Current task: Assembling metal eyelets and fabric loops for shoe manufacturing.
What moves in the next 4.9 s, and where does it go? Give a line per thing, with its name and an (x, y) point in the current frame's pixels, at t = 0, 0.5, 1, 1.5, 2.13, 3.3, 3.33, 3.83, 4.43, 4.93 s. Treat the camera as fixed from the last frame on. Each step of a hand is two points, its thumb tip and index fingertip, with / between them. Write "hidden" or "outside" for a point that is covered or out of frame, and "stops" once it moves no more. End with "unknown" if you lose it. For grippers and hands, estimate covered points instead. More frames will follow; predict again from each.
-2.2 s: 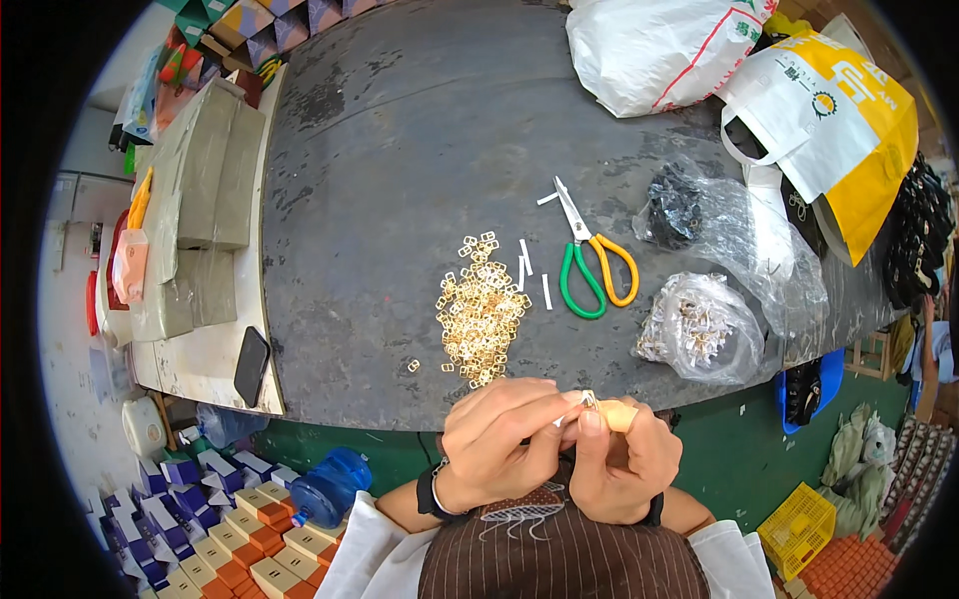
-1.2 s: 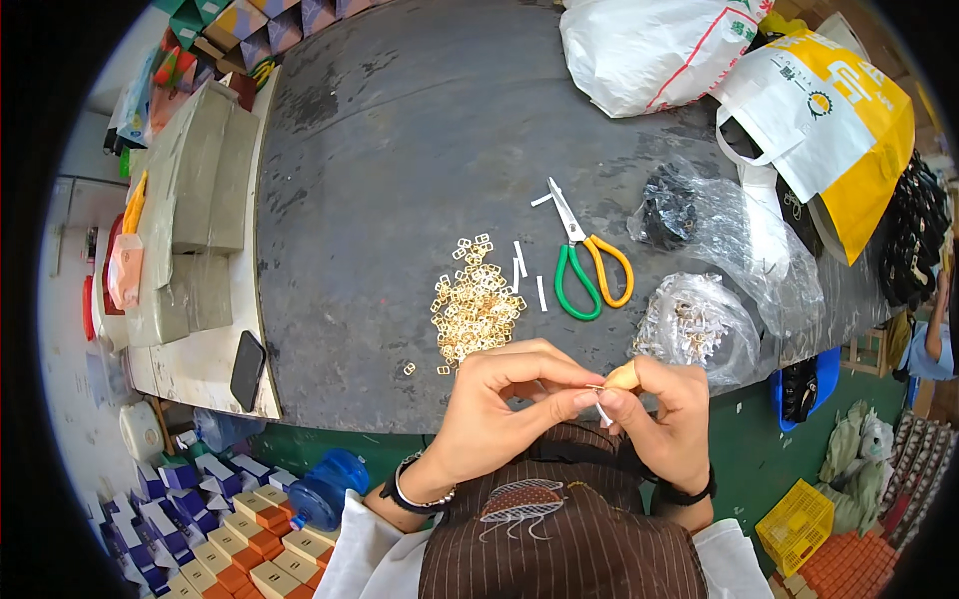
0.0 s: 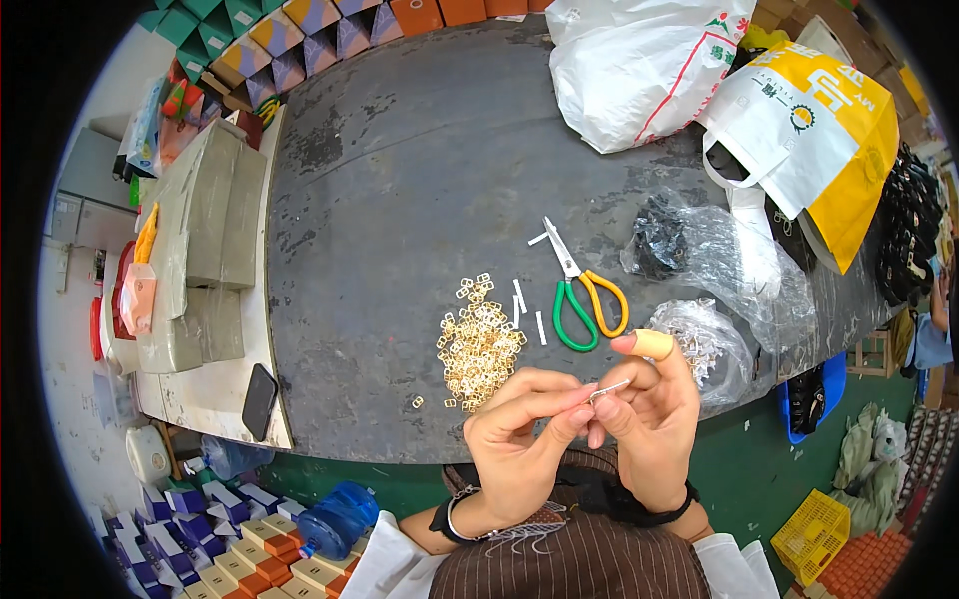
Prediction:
gold buckle with white fabric loop: (599, 394) (598, 395) (601, 398) (592, 380) (620, 391) hidden hidden hidden hidden hidden
white fabric strip: (541, 328) (541, 328) (541, 328) (541, 328) (541, 328) (536, 322) (536, 321) (537, 330) (565, 402) (572, 414)
small gold buckle: hidden hidden hidden hidden hidden (466, 298) (465, 298) (503, 328) (560, 402) (562, 412)
left hand: (587, 410)/(589, 390) (584, 412)/(586, 392) (589, 413)/(586, 398) (577, 391)/(574, 379) (610, 401)/(608, 403) (462, 297)/(455, 292) (462, 298)/(455, 292) (497, 340)/(499, 323) (567, 416)/(562, 382) (575, 424)/(566, 392)
right hand: (599, 398)/(618, 340) (599, 392)/(622, 341) (590, 401)/(614, 349) (597, 382)/(598, 370) (633, 385)/(633, 380) (541, 329)/(546, 321) (542, 329)/(546, 320) (551, 334)/(546, 324) (571, 404)/(566, 390) (595, 411)/(605, 374)

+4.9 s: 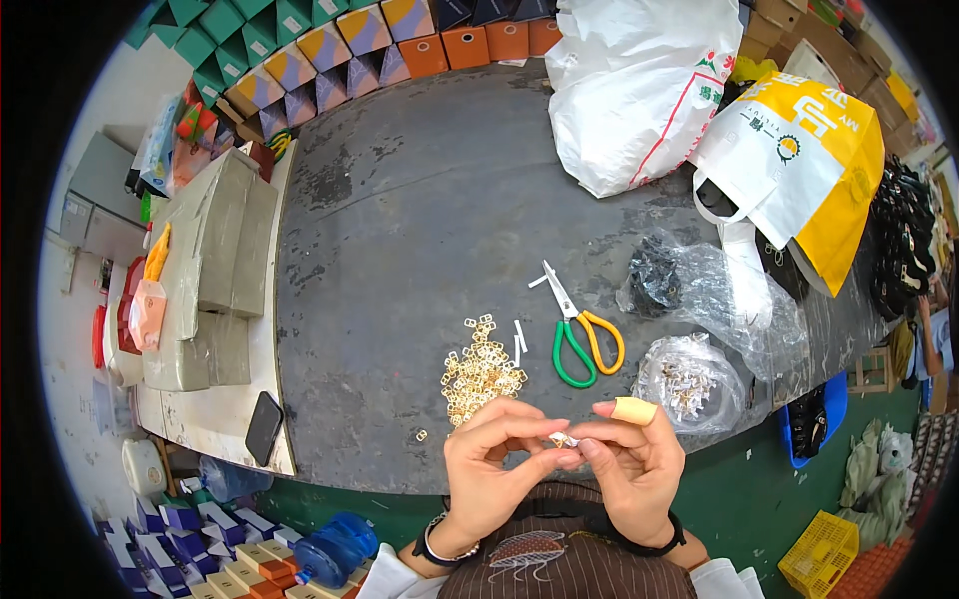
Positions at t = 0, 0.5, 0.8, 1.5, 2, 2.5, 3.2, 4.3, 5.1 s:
white fabric strip: (566, 440) (554, 440) (557, 443) (559, 410) (559, 417) (572, 425) (566, 420) (563, 431) (549, 408)
small gold buckle: (559, 440) (564, 438) (567, 436) (560, 415) (564, 416) (561, 417) (548, 421) (557, 428) (560, 418)
left hand: (571, 452)/(562, 422) (573, 449)/(561, 425) (570, 442)/(565, 420) (549, 416)/(554, 395) (556, 424)/(560, 400) (550, 423)/(553, 403) (539, 420)/(538, 413) (546, 426)/(550, 422) (549, 421)/(555, 404)
right hand: (589, 439)/(598, 406) (589, 444)/(606, 397) (583, 435)/(591, 395) (571, 424)/(589, 386) (574, 418)/(590, 381) (569, 421)/(587, 388) (563, 441)/(572, 401) (567, 439)/(557, 421) (570, 426)/(564, 417)

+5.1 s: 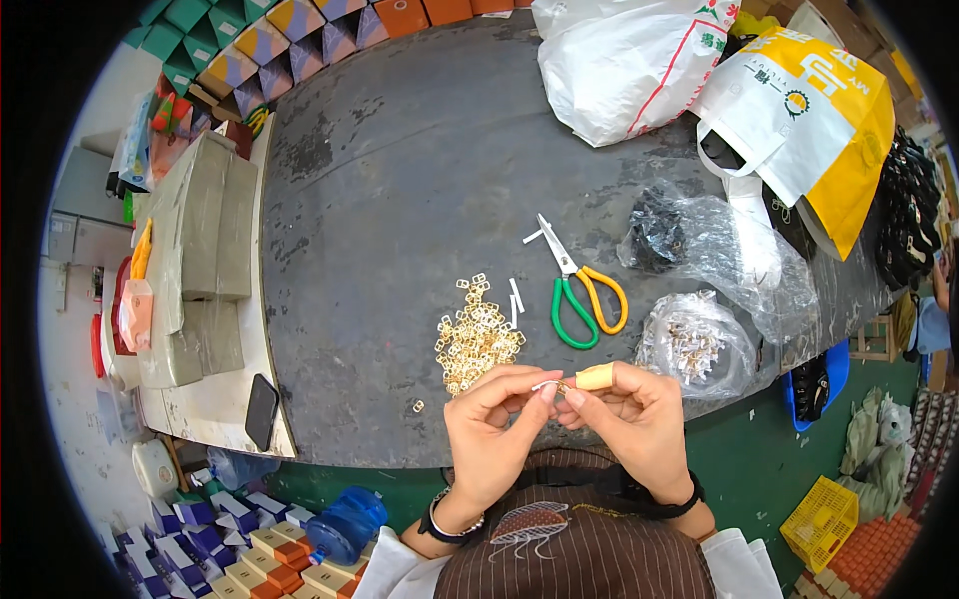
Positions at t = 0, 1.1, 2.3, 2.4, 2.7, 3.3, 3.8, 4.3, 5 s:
white fabric strip: (548, 385) (548, 386) (540, 399) (541, 400) (562, 411) (571, 435) (574, 432) (580, 407) (581, 380)
small gold buckle: (562, 388) (559, 392) (555, 396) (556, 396) (570, 400) (580, 420) (578, 416) (579, 396) (574, 395)
left hand: (550, 391)/(556, 372) (551, 393)/(559, 383) (524, 400)/(526, 404) (530, 402)/(532, 406) (554, 421)/(551, 411) (563, 431)/(566, 424) (552, 410)/(558, 388) (564, 404)/(570, 391) (557, 402)/(553, 398)
right hand: (574, 396)/(567, 387) (570, 393)/(559, 387) (558, 403)/(566, 408) (559, 401)/(568, 406) (570, 404)/(574, 405) (581, 422)/(581, 423) (578, 418)/(577, 411) (590, 403)/(599, 370) (577, 397)/(602, 357)

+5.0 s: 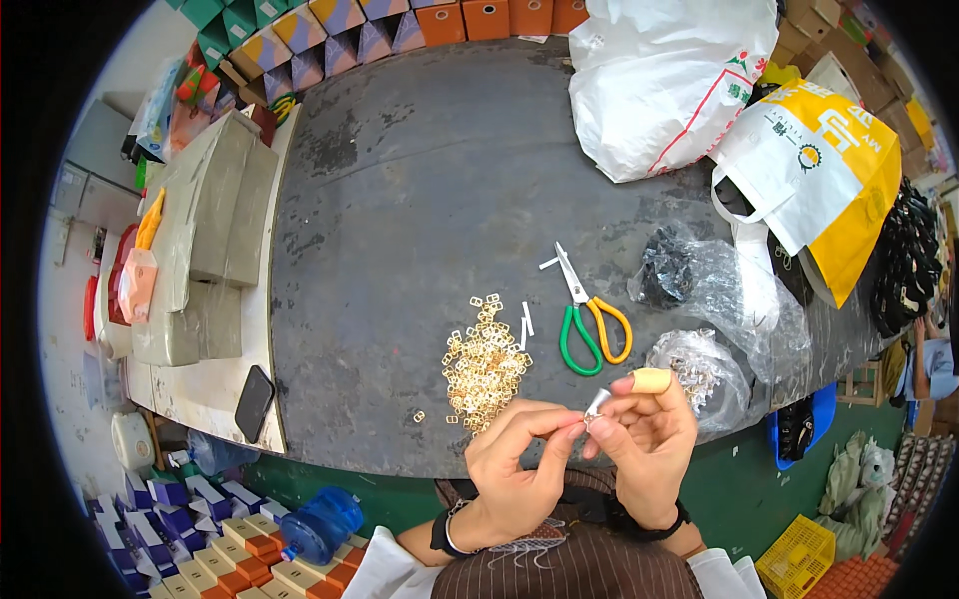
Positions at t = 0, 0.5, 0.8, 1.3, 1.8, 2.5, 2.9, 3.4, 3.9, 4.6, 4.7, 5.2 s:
white fabric strip: (596, 404) (601, 421) (597, 424) (603, 431) (672, 382) hidden hidden hidden hidden hidden hidden hidden
small gold buckle: (589, 418) (591, 429) (591, 430) (603, 432) (670, 381) hidden hidden hidden hidden hidden hidden hidden
white fabric strip: (524, 334) (524, 334) (524, 334) (524, 334) (524, 334) (523, 332) (523, 343) (562, 376) (572, 417) (574, 412) (572, 409) (584, 426)
small gold buckle: hidden hidden hidden hidden hidden (493, 306) (513, 339) (543, 396) (569, 418) (575, 417) (575, 416) (583, 417)
left hand: (572, 423)/(569, 419) (580, 432)/(578, 429) (585, 440)/(577, 428) (599, 439)/(599, 438) (592, 407)/(587, 403) (490, 302)/(486, 297) (508, 341)/(511, 329) (536, 399)/(540, 377) (558, 424)/(563, 402) (564, 414)/(557, 400) (569, 417)/(563, 403) (572, 433)/(575, 412)
right hand: (593, 420)/(617, 384) (590, 436)/(584, 409) (595, 428)/(593, 414) (608, 419)/(610, 414) (669, 390)/(673, 379) (532, 324)/(542, 322) (537, 327)/(543, 326) (567, 379)/(563, 371) (581, 420)/(574, 405) (577, 430)/(591, 383) (580, 429)/(594, 383) (595, 423)/(608, 386)

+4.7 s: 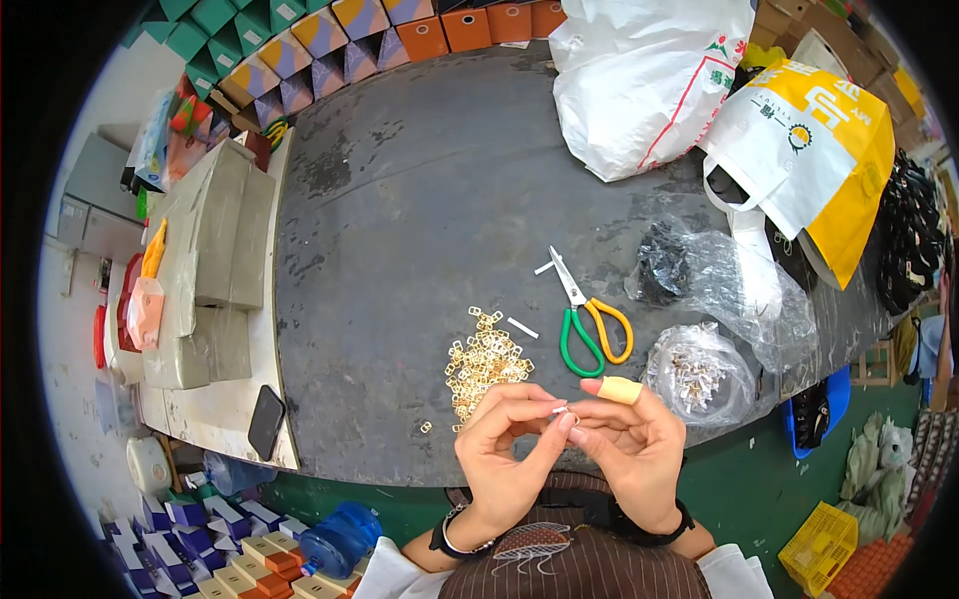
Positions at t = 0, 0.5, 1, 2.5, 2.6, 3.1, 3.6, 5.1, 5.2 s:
white fabric strip: (562, 410) (576, 426) (587, 435) (556, 406) (553, 403) (555, 407) (544, 404) (537, 406) (536, 407)
left hand: (566, 419)/(558, 406) (569, 435)/(571, 413) (567, 423)/(566, 413) (563, 425)/(559, 406) (555, 416)/(559, 410) (563, 419)/(566, 411) (553, 421)/(561, 412) (543, 411)/(545, 415) (541, 411)/(542, 416)
right hand: (577, 431)/(588, 384) (591, 424)/(604, 386) (589, 424)/(597, 392) (579, 420)/(579, 413) (579, 423)/(576, 415) (565, 424)/(567, 412) (573, 417)/(562, 419) (578, 420)/(578, 426) (578, 421)/(578, 427)

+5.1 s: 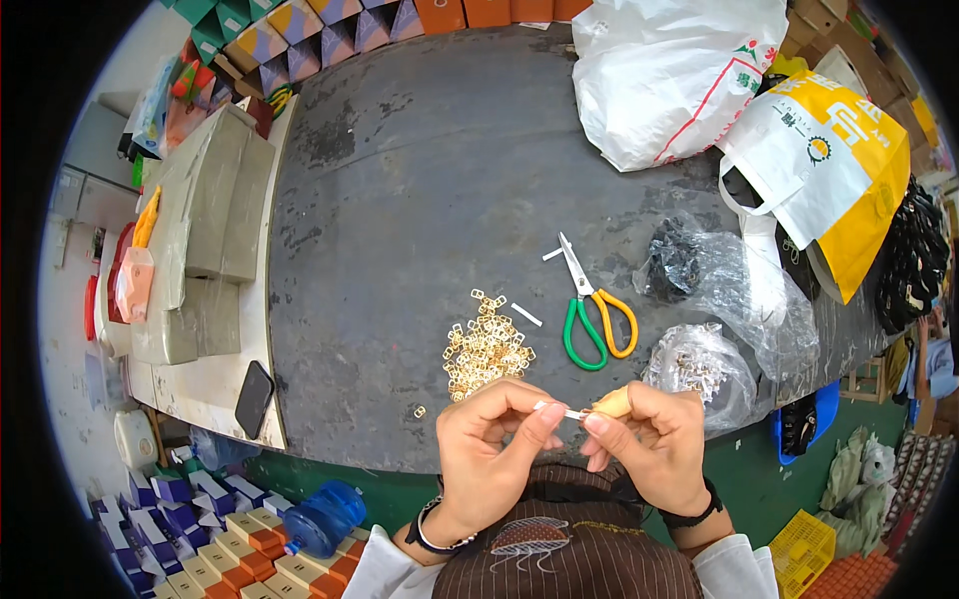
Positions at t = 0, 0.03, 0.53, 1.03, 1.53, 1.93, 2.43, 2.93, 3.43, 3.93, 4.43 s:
white fabric strip: (566, 412) (566, 412) (570, 414) (582, 449) (592, 453) (587, 454) (587, 455) (586, 454) (598, 454) (596, 441) (599, 413)
small gold buckle: (586, 413) (586, 414) (590, 412) (596, 432) (603, 434) (602, 434) (602, 433) (605, 432) (611, 432) (603, 420) (599, 397)
left hand: (555, 409)/(556, 413) (553, 408)/(554, 414) (552, 412)/(555, 414) (579, 443)/(579, 439) (584, 454)/(583, 435) (584, 440)/(594, 416) (582, 445)/(599, 426) (583, 443)/(600, 425) (597, 440)/(608, 428) (586, 428)/(597, 416) (584, 417)/(585, 413)
right hand: (590, 419)/(588, 425) (590, 420)/(589, 426) (590, 418)/(595, 424) (592, 433)/(596, 437) (603, 437)/(600, 438) (599, 435)/(597, 437) (595, 438)/(603, 430) (592, 439)/(604, 428) (597, 435)/(611, 428) (604, 424)/(600, 422) (617, 425)/(629, 381)

